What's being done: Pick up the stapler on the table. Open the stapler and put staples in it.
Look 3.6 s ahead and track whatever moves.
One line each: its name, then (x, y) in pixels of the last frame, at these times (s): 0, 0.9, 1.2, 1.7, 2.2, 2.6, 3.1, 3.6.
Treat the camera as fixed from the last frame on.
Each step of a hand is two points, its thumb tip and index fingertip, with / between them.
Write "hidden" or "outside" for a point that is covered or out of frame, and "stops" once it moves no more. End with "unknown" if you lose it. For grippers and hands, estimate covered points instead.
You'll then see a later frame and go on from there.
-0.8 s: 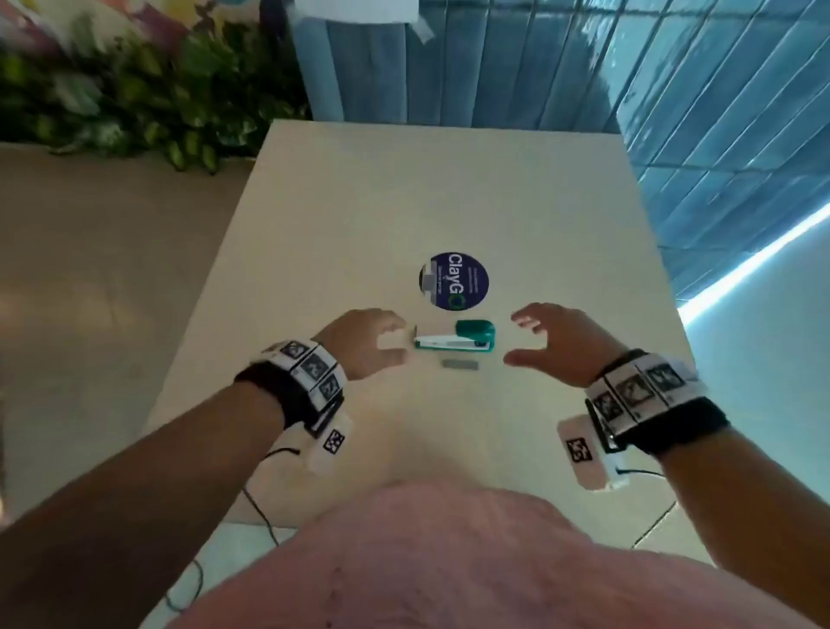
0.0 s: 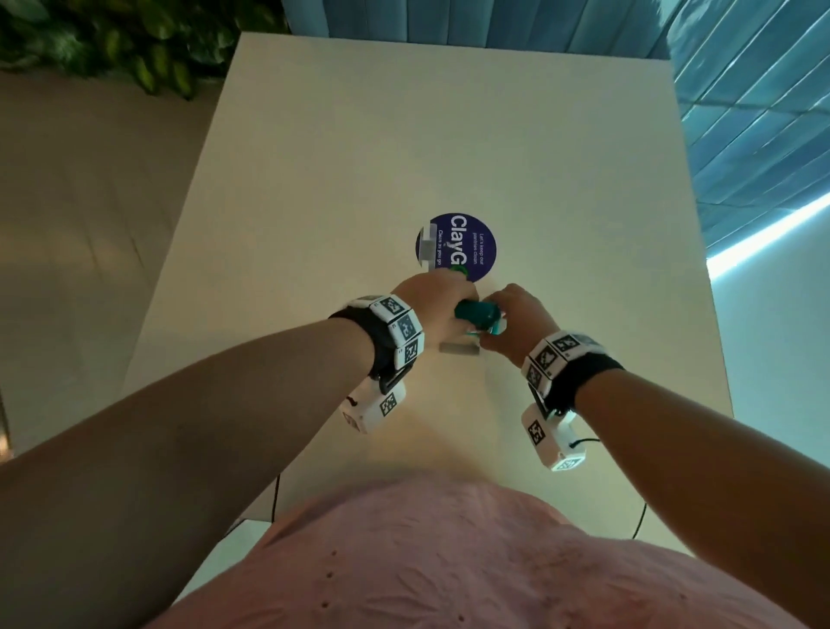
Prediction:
green and white stapler: (472, 315) (418, 317) stops
strip of metal staples: (459, 348) (459, 348) (459, 348) (465, 329) (473, 315) stops
left hand: (472, 325)/(470, 307) (355, 328)/(359, 312) stops
right hand: (481, 338)/(482, 314) (481, 335)/(478, 311) (454, 358)/(461, 335) (459, 336)/(455, 329) (468, 317)/(464, 313) (470, 310)/(462, 313) (467, 323)/(451, 301) (474, 322)/(458, 306)

